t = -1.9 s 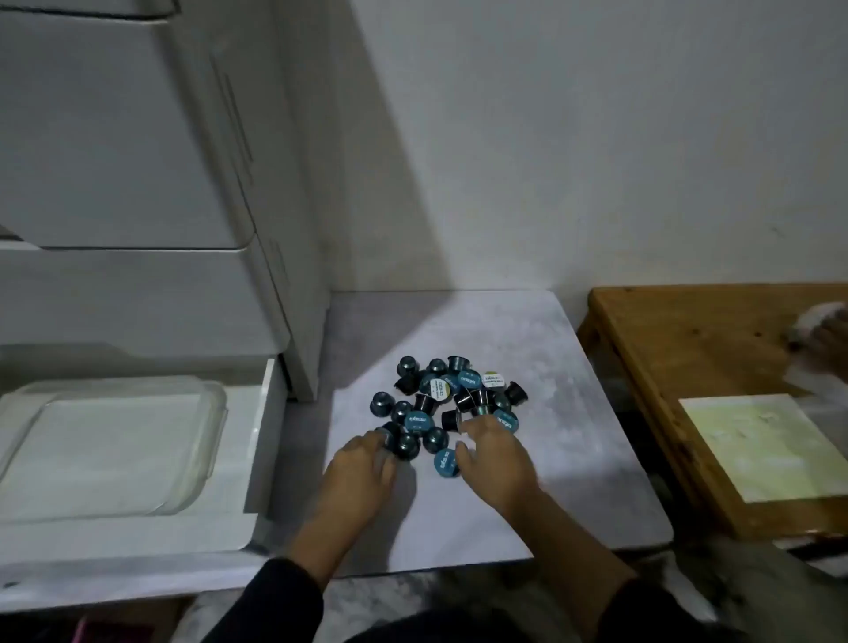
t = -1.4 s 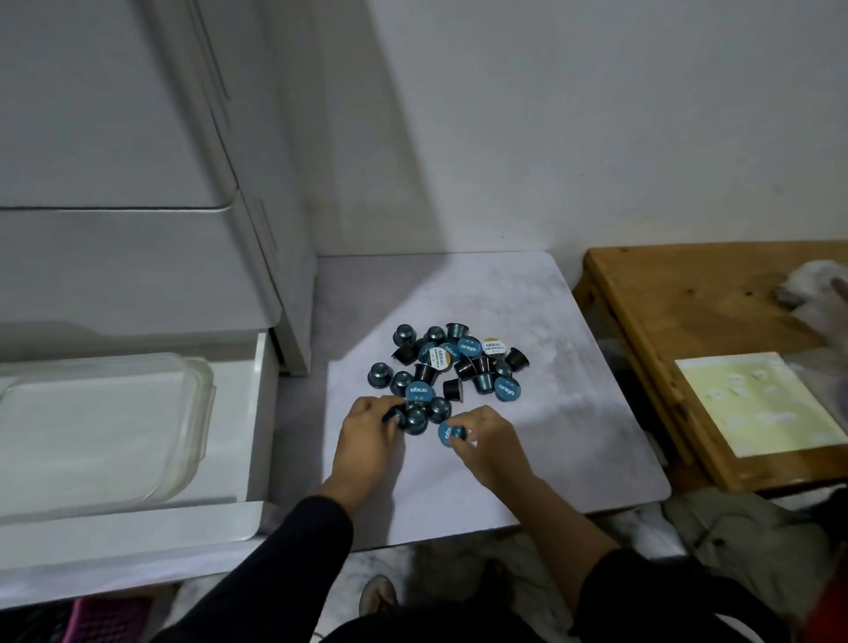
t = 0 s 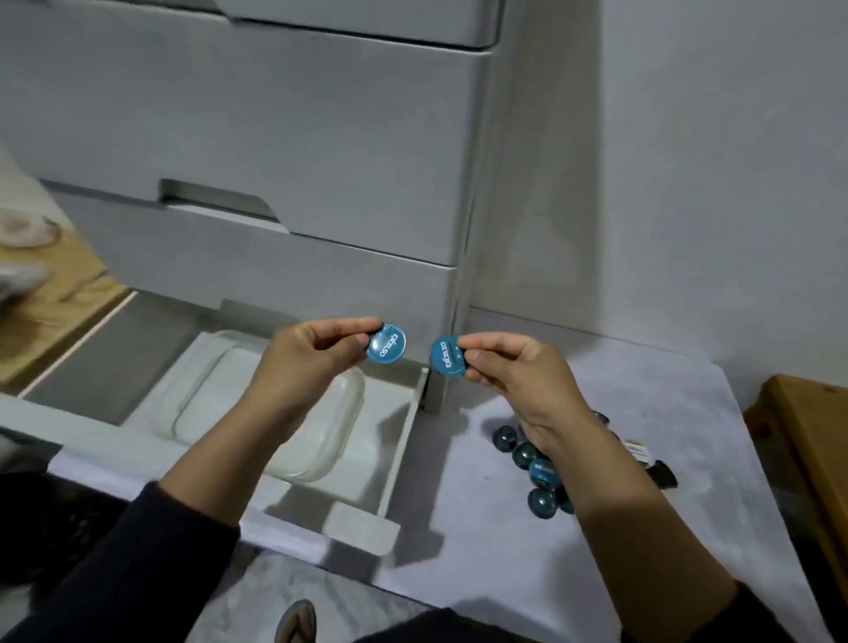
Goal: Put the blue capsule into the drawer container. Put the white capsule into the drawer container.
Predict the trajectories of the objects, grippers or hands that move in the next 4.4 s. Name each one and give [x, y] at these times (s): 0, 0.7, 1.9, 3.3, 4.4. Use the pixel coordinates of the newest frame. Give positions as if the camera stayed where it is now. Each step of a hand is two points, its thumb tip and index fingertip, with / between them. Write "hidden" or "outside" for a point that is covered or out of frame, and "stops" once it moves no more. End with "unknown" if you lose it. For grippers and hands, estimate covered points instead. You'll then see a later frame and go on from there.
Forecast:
blue coffee capsule: [386, 343] [187, 391] [171, 422] [181, 425] [181, 425]
blue coffee capsule: [448, 355] [220, 397] [194, 429] [204, 432] [204, 432]
white-lidded coffee capsule: [563, 497] [563, 497] [563, 497] hidden [591, 515]
left hand: [367, 338]/[381, 322] [178, 370]/[194, 376] [165, 389]/[176, 402] [410, 422]/[418, 383] [573, 513]/[567, 500]
right hand: [466, 357]/[459, 343] [225, 388]/[214, 383] [190, 413]/[201, 413] [467, 433]/[476, 422] [592, 514]/[582, 505]

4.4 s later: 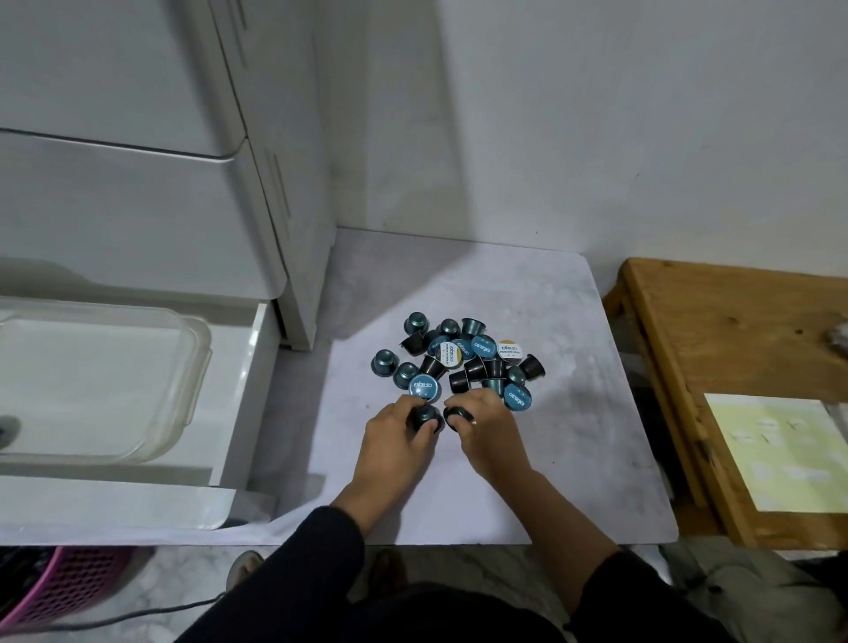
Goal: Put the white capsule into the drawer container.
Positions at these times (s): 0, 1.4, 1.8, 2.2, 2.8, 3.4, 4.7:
white-lidded coffee capsule: [424, 419] [420, 371] [272, 287] outside outside outside outside
white-lidded coffee capsule: [458, 416] [452, 367] [314, 279] outside [11, 418] outside hidden
left hand: [435, 420]/[430, 408] [408, 368]/[415, 352] [249, 277]/[265, 256] outside outside/[3, 397] outside [27, 342]/[41, 300]
right hand: [457, 415]/[449, 409] [466, 368]/[461, 357] [348, 273]/[335, 265] [59, 311]/[9, 306] [46, 401]/[37, 401] [24, 418]/[26, 414] [85, 337]/[128, 310]

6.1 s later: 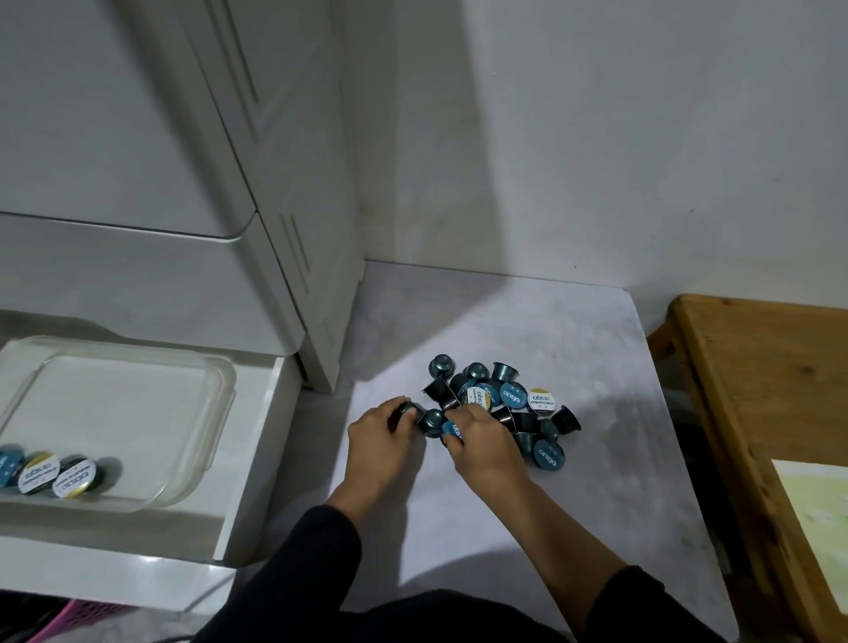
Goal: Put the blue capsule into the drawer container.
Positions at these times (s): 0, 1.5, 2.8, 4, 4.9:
blue coffee capsule: [403, 415] [399, 370] [98, 462] [111, 476] [111, 476]
blue coffee capsule: [452, 431] [442, 380] [136, 464] [148, 479] [148, 479]
left hand: [411, 408]/[418, 405] [373, 363]/[391, 358] [75, 442]/[91, 448] [1, 398]/[23, 356] [411, 456]/[420, 430]
right hand: [450, 425]/[447, 409] [461, 368]/[440, 368] [125, 441]/[107, 450] [60, 412]/[103, 385] [479, 493]/[484, 478]

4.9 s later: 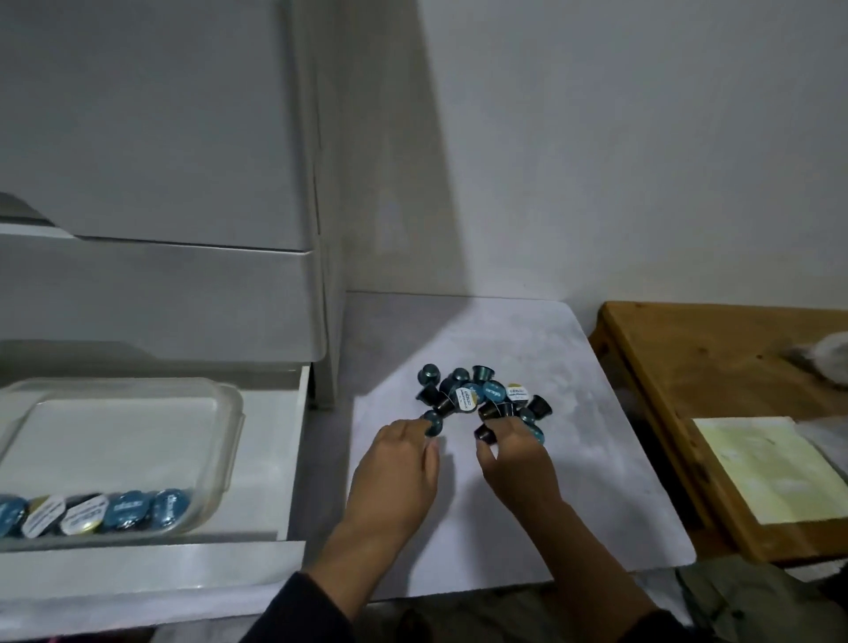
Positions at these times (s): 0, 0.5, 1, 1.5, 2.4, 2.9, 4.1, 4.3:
blue coffee capsule: [431, 423] [432, 422] [422, 425] [413, 419] [418, 370] [221, 385] outside outside
blue coffee capsule: [485, 434] [481, 433] [480, 440] [479, 444] [457, 369] [282, 383] [46, 469] [34, 475]
left hand: [434, 433]/[435, 415] [440, 433]/[437, 423] [433, 414]/[432, 411] [429, 417]/[420, 406] [406, 364]/[419, 349] [196, 375]/[216, 360] outside outside
right hand: [483, 471]/[486, 457] [487, 450]/[487, 435] [476, 453]/[479, 440] [478, 439]/[474, 432] [476, 359]/[463, 353] [297, 371]/[274, 366] [36, 467]/[34, 460] [18, 472]/[22, 466]

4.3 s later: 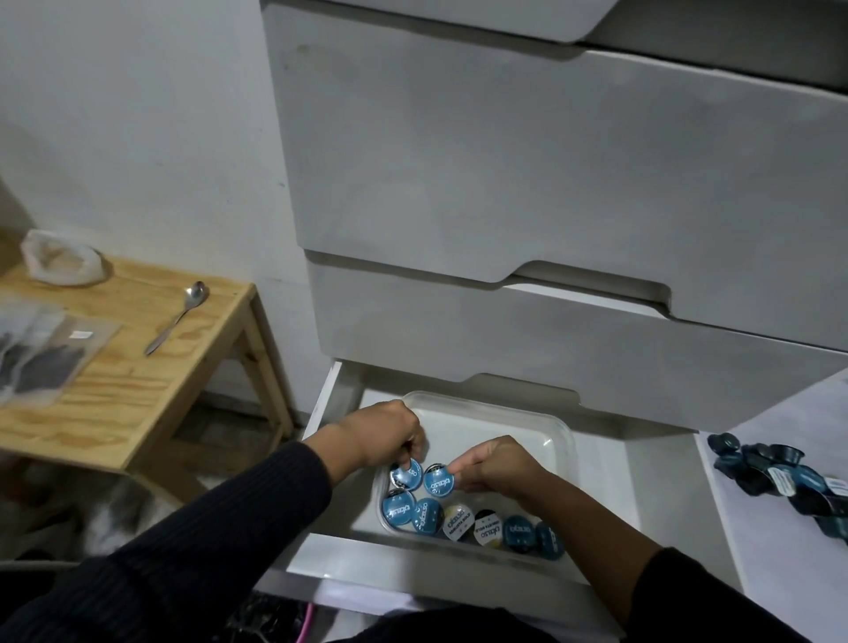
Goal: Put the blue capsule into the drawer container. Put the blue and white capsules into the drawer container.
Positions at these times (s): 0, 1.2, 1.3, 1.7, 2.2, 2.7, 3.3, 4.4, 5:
blue coffee capsule: [756, 485] [756, 485] [756, 485] [756, 485] [756, 485] [762, 481] [761, 493] [766, 505] [780, 454]
white-lidded coffee capsule: [778, 481] [778, 481] [778, 481] [778, 481] [778, 481] [781, 482] [775, 480] [780, 480] [798, 439]
left hand: [397, 453]/[413, 457] [435, 451]/[421, 411] [454, 444]/[438, 403] [676, 461]/[647, 425] [842, 506]/[824, 480] [806, 486]/[796, 478] [797, 489]/[789, 484] [775, 500]/[788, 492] [799, 450]/[847, 448]
right hand: [455, 481]/[451, 474] [476, 448]/[476, 427] [496, 455]/[494, 441] [706, 455]/[690, 422] outside/[835, 489] [816, 486]/[798, 472] [801, 482]/[787, 463] [823, 472]/[803, 467] [834, 435]/outside

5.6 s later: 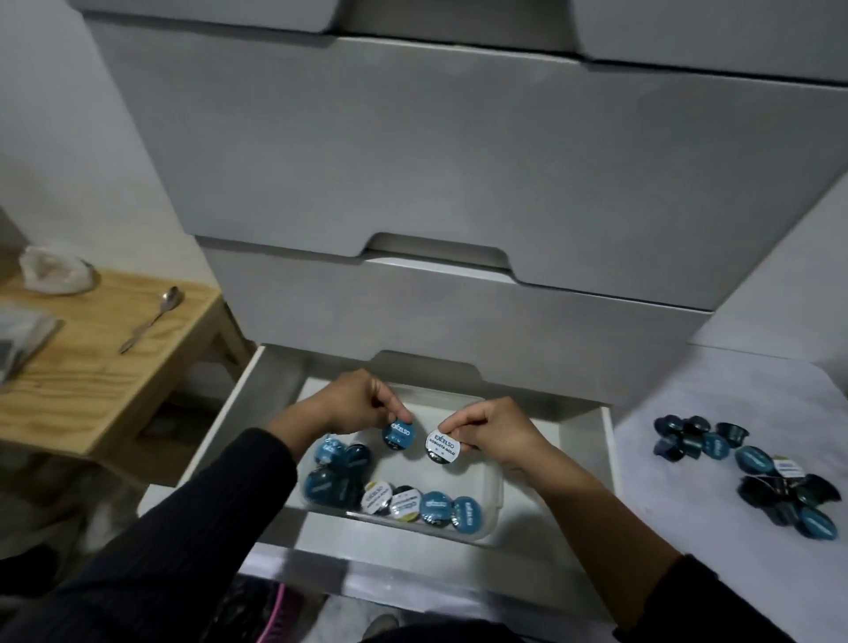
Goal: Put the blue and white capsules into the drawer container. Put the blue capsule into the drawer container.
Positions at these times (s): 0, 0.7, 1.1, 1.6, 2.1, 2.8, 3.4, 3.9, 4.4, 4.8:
blue coffee capsule: [398, 432] [388, 464] stops
white-lidded coffee capsule: [443, 445] [420, 468] stops
blue coffee capsule: [755, 491] [755, 491] [755, 491] [755, 491] [755, 491] [755, 491] [765, 494] [747, 500] [736, 489] [733, 456]
blue coffee capsule: [782, 512] [782, 512] [782, 512] [782, 512] [782, 512] [782, 512] [786, 513] [791, 519] [769, 512] [783, 454]
left hand: [393, 419]/[408, 419] [382, 445]/[395, 449] [384, 447]/[395, 445] [378, 415]/[383, 396] [460, 426]/[447, 376] [807, 505]/[786, 474] [794, 499]/[797, 487] [754, 494]/[764, 490] [741, 484]/[754, 474] [742, 449]/[782, 443]
right hand: [454, 434]/[441, 437] [429, 460]/[425, 455] [427, 462]/[423, 454] [415, 432]/[418, 423] [492, 445]/[500, 442] [842, 540]/[841, 523] [812, 519]/[793, 499] [799, 514]/[816, 534] [806, 516]/[790, 506] [815, 451]/[814, 442]

